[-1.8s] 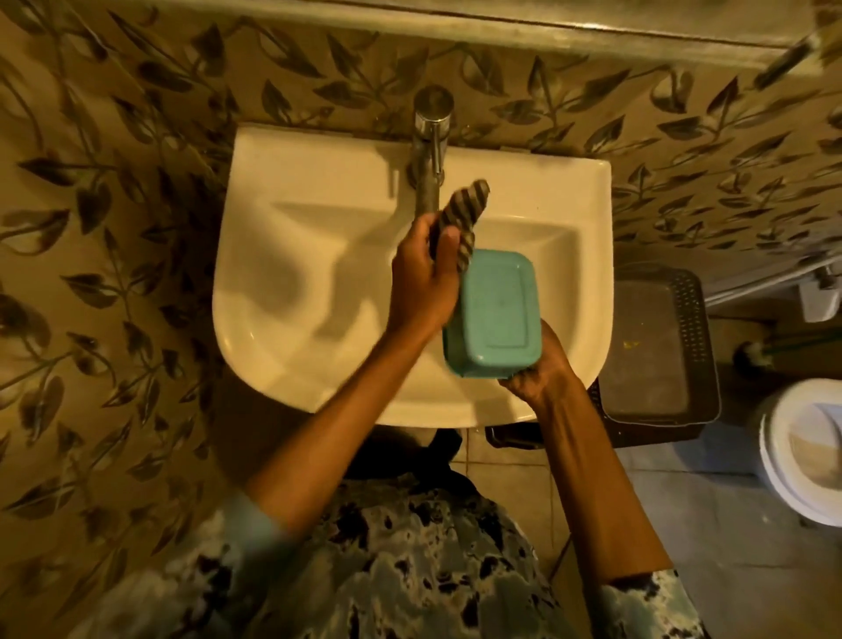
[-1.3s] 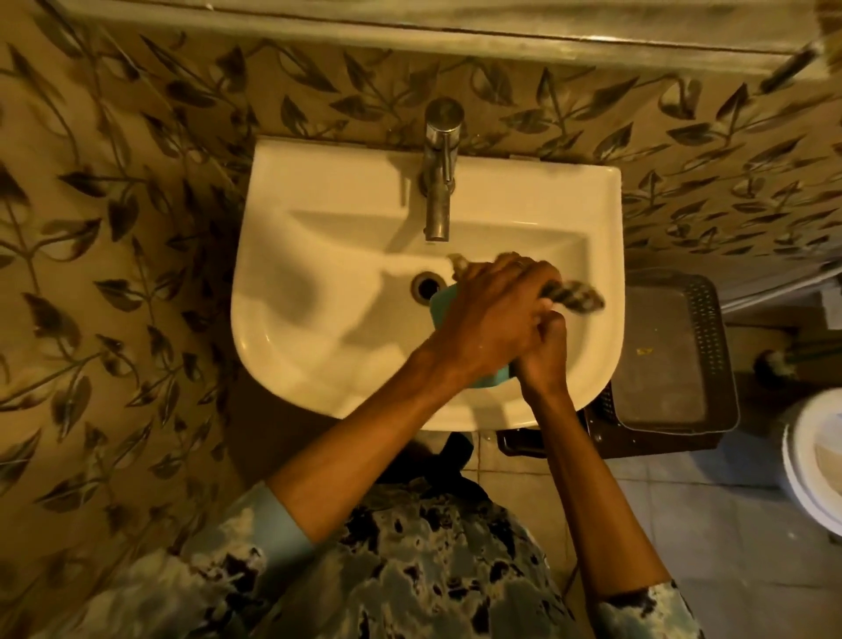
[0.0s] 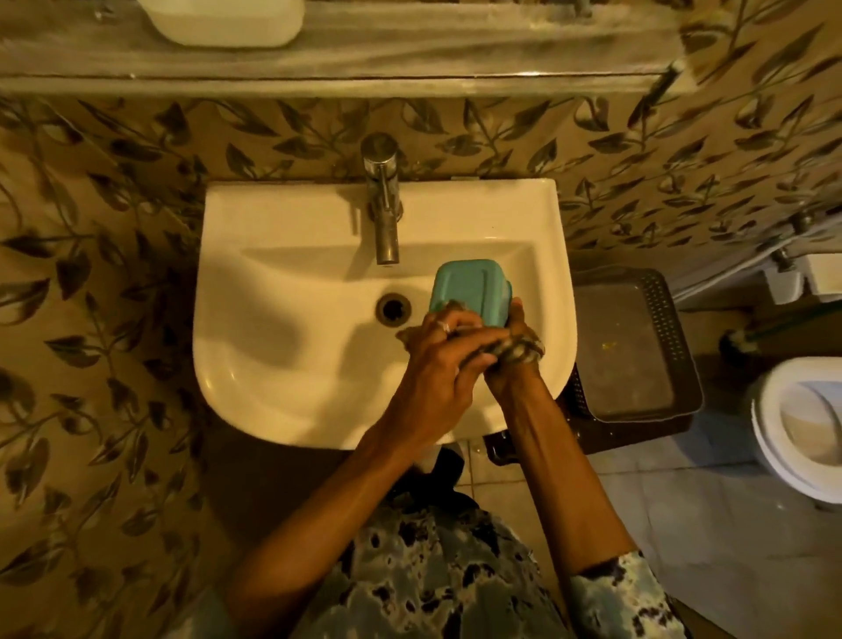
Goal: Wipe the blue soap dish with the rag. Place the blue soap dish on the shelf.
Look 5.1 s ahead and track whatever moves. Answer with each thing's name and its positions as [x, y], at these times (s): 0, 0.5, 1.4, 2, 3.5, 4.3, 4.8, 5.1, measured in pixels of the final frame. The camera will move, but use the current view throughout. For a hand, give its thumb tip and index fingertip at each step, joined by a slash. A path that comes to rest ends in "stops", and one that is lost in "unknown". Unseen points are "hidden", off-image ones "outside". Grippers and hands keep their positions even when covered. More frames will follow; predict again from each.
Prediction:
blue soap dish: hidden [505, 294] [507, 287] [500, 277] [485, 254] [462, 292] [456, 284] [452, 192]
striped rag: hidden [516, 382] [484, 358] [464, 382] [385, 386] [279, 172] [278, 155] [24, 125]

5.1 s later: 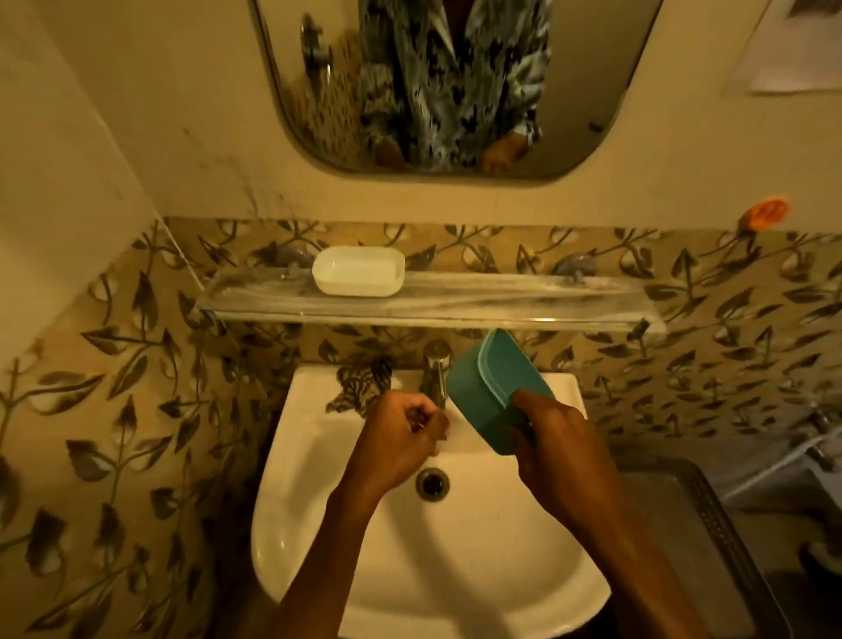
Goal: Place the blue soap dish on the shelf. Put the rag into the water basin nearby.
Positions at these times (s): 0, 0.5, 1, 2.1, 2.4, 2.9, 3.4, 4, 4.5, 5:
blue soap dish: [497, 390] [516, 249] [484, 251] [481, 266] stops
striped rag: [360, 385] [360, 385] [360, 385] [360, 385] [362, 354] [364, 358] [281, 452] [321, 597] [404, 569] [455, 534]
left hand: [445, 413]/[446, 429] [480, 289]/[472, 259] [453, 275]/[445, 257] [354, 405]/[353, 399] [379, 402]/[348, 380] [368, 395]/[356, 379] [360, 438]/[374, 404] [386, 447]/[376, 447] [414, 467]/[436, 453] [457, 466]/[463, 454]
right hand: [510, 432]/[502, 403] [545, 290]/[516, 259] [504, 275]/[524, 239] [456, 403]/[466, 392] [431, 446]/[435, 440] [433, 449]/[434, 449] [373, 454]/[384, 412] [427, 411]/[433, 416] [502, 425]/[490, 436] [525, 503]/[537, 471]

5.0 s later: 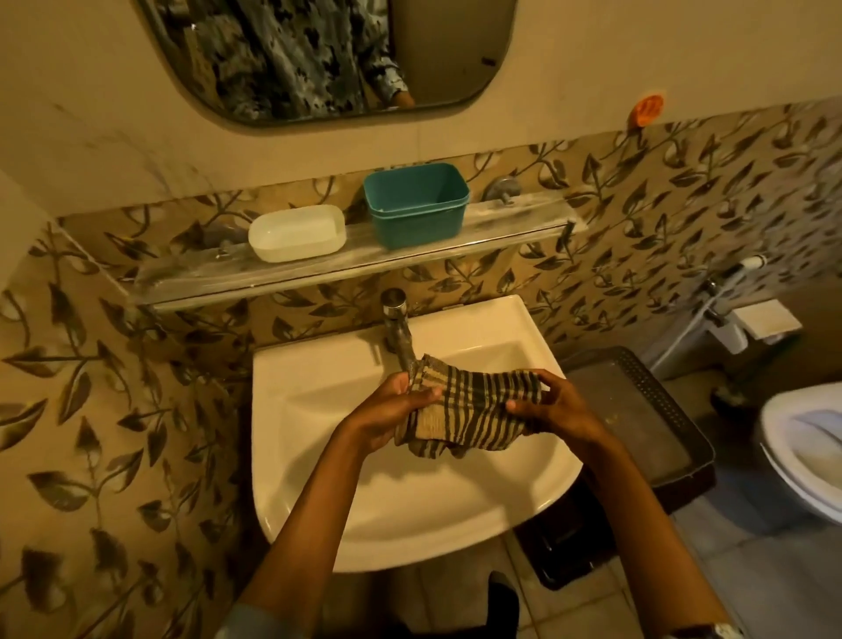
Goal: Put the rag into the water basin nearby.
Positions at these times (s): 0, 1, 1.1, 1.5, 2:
striped rag: [467, 408] [746, 370] [735, 375] [709, 388] [678, 384]
left hand: [442, 390]/[444, 381] [625, 392]/[645, 383] [627, 395]/[632, 383] [617, 402]/[634, 404] [618, 394]/[603, 389]
right hand: [507, 402]/[510, 376] [734, 412]/[702, 398] [721, 417]/[693, 404] [685, 430]/[666, 423] [663, 429]/[660, 426]

